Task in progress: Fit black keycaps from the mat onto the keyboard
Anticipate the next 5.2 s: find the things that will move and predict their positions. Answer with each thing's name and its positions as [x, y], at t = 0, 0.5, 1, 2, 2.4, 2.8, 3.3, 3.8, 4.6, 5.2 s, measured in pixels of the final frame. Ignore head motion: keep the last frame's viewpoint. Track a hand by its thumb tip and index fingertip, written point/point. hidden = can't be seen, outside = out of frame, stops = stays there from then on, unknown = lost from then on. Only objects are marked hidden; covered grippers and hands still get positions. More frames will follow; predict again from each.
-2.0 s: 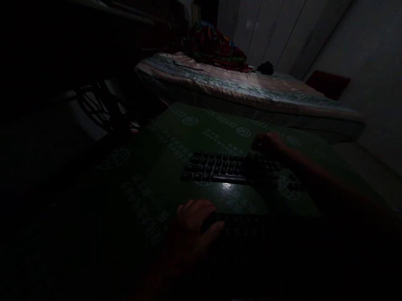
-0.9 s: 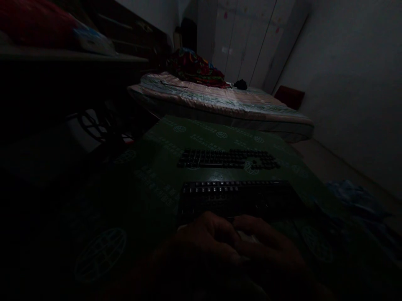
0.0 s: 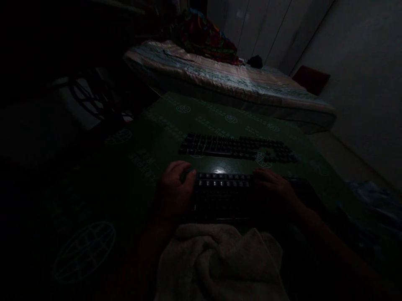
black keycap: hidden hidden hidden hidden hidden [238, 139] [238, 137] [256, 169] [255, 177] [256, 177]
right hand: [258, 186]/[253, 186] [256, 186]/[249, 187] [256, 188]/[249, 190] [253, 140]/[249, 142] [245, 138]/[240, 135] [242, 138]/[241, 138] [242, 135]/[241, 136] [261, 177]/[256, 179] [262, 187]/[255, 186] [260, 193]/[254, 188]

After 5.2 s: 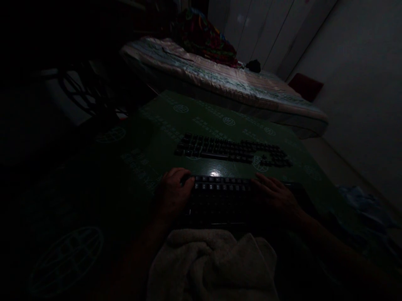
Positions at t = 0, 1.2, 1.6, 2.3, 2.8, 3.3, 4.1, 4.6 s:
black keycap: hidden hidden [240, 142] [237, 140] [250, 142] [256, 181] [256, 179] [260, 180]
right hand: [257, 197]/[251, 192] [248, 141]/[244, 139] [243, 143]/[241, 142] [240, 141]/[239, 140] [253, 151]/[249, 152] [263, 188]/[257, 190] [262, 190]/[256, 192] [264, 194]/[256, 193]

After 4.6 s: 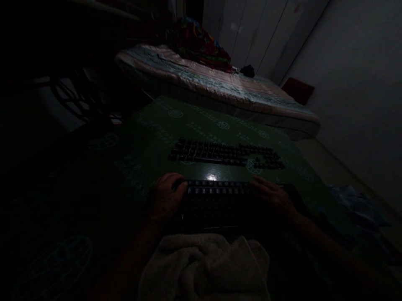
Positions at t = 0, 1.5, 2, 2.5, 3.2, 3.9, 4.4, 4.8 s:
black keycap: hidden hidden [239, 143] [245, 156] [257, 182] stops
right hand: [257, 197]/[250, 196] [244, 146]/[241, 144] [241, 146]/[241, 146] unknown

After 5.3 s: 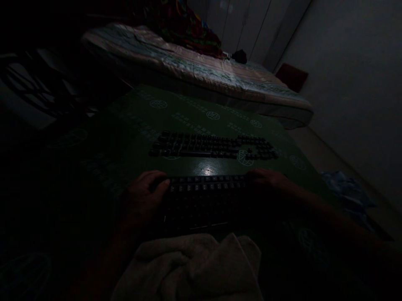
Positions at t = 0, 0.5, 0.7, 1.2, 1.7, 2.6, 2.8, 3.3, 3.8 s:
left hand: [168, 181]/[166, 178] [167, 180]/[166, 178] [168, 181]/[166, 179] [167, 181]/[166, 178] [168, 180]/[167, 178] [163, 177]/[163, 176] [162, 173]/[161, 172] [177, 181]/[174, 166] [234, 189]/[232, 178]
right hand: [254, 190]/[247, 189] [254, 189]/[248, 188] [254, 189]/[248, 187] [255, 188]/[249, 187] [253, 190]/[248, 189] [292, 244]/[280, 230] [273, 296]/[264, 278] outside outside

